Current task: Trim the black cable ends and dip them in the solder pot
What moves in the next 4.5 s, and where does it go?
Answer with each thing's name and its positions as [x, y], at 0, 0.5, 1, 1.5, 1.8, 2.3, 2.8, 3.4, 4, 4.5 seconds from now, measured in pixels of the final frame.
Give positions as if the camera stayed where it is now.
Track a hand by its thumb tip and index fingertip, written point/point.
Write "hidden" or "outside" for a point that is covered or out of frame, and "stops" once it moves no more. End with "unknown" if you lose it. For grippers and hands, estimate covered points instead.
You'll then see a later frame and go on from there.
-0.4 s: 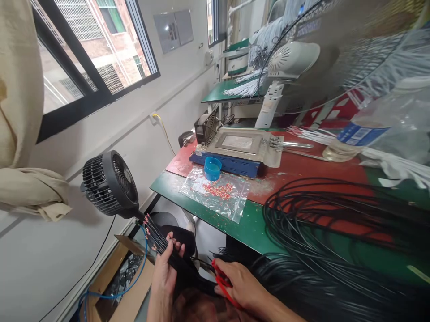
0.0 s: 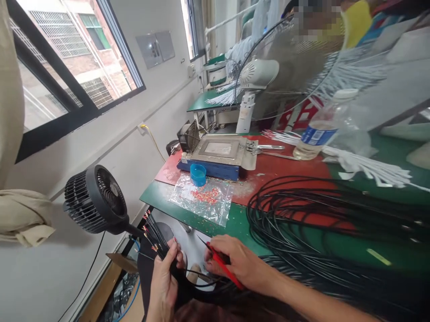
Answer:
red-handled scissors: [219, 261] [204, 225] [207, 222] [210, 215] [212, 209] [213, 205] [214, 205] [215, 208] [215, 207] [202, 225]
bunch of black cables: [165, 253] [171, 218] [177, 213] [181, 207] [186, 207] [191, 211] [193, 211] [195, 211] [193, 211] [182, 212]
left hand: [177, 242]/[176, 240] [183, 213]/[185, 218] [189, 210]/[190, 213] [193, 204]/[192, 207] [197, 206]/[197, 207] [204, 212]/[203, 213] [205, 212]/[205, 215] [206, 211]/[208, 222] [203, 212]/[205, 218] [193, 211]/[194, 213]
right hand: [205, 265]/[211, 264] [194, 233]/[208, 229] [200, 224]/[214, 226] [203, 218]/[216, 220] [203, 210]/[215, 218] [204, 206]/[211, 216] [204, 205]/[211, 217] [204, 204]/[209, 221] [204, 205]/[210, 219] [201, 226]/[200, 227]

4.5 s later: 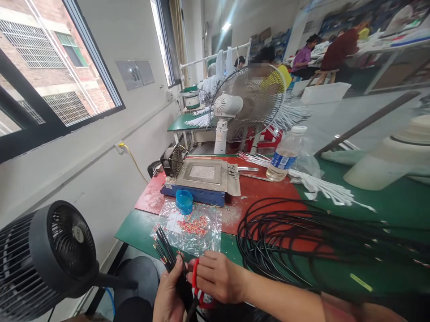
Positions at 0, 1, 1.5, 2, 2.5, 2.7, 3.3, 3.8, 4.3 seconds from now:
red-handled scissors: [196, 279] [187, 194] [197, 175] [208, 159] [206, 161] stops
bunch of black cables: [170, 260] [156, 265] [149, 267] [149, 256] [149, 255] [155, 251] stops
single black cable: [192, 309] [207, 248] [222, 230] [229, 207] stops
right hand: [195, 281]/[193, 281] [184, 194]/[187, 198] [191, 177]/[194, 181] [205, 160]/[209, 163] stops

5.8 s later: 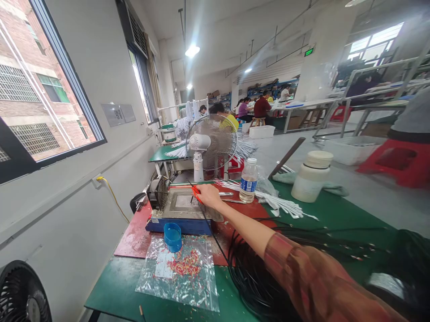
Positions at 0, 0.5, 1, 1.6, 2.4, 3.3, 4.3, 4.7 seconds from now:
red-handled scissors: [196, 191] [182, 233] [188, 285] outside outside outside outside outside
bunch of black cables: [142, 316] outside outside outside outside outside outside outside
single black cable: [216, 241] [194, 290] outside outside outside hidden hidden hidden
left hand: [154, 197]/[154, 194] [145, 282]/[149, 274] outside/[168, 313] outside outside outside outside outside
right hand: [193, 192]/[198, 195] [180, 230]/[185, 237] [188, 279]/[187, 284] outside outside outside outside outside

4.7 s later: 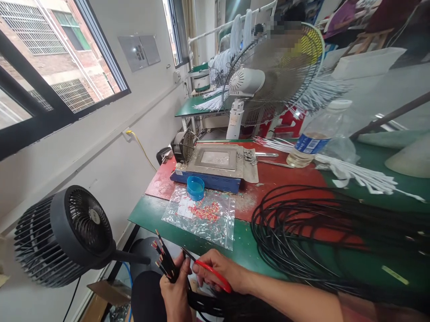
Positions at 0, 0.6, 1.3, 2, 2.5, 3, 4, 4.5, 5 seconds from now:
left hand: [187, 259]/[183, 253] [187, 258]/[182, 253] [183, 257]/[179, 248] [182, 259]/[180, 250] [182, 263]/[182, 254] [178, 259]/[179, 253] [178, 259]/[179, 251] [182, 260]/[179, 252] [183, 260]/[180, 252]
right hand: [192, 268]/[202, 286] [192, 270]/[205, 286] [195, 267]/[203, 286] [193, 265]/[203, 287] [193, 272]/[209, 287] [193, 270]/[206, 287] [193, 269]/[206, 289] [192, 265]/[204, 291] [193, 258]/[203, 291]

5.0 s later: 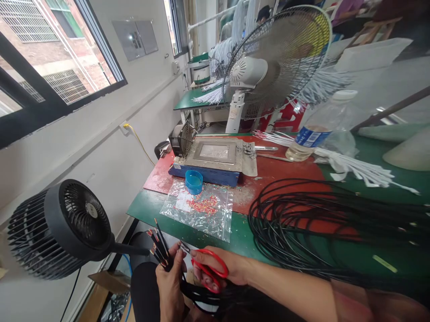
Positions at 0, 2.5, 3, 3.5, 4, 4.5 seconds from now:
red-handled scissors: [206, 263] hidden hidden [202, 228] [205, 237] [204, 244]
bunch of black cables: [165, 258] hidden hidden [166, 269] [178, 255] [163, 247]

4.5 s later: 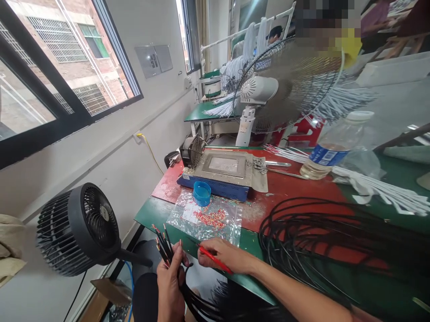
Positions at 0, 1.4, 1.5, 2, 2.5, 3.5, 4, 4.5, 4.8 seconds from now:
red-handled scissors: [211, 258] [211, 242] [213, 243] [212, 247] [213, 250] [214, 256] [213, 250] [212, 250] [212, 253]
bunch of black cables: [169, 256] [180, 255] [183, 257] [185, 256] [185, 257] [187, 262] [183, 256] stops
left hand: [181, 247]/[182, 243] [194, 253]/[195, 252] [198, 254]/[199, 258] [201, 257]/[203, 262] [198, 255]/[199, 264] [199, 261]/[203, 271] [197, 255]/[199, 263] [197, 255]/[201, 258] [194, 254]/[196, 256]
right hand: [197, 262]/[207, 263] [200, 239]/[207, 256] [200, 240]/[207, 257] [199, 248]/[210, 264] [201, 248]/[207, 267] [201, 256]/[210, 271] [200, 247]/[206, 266] stops

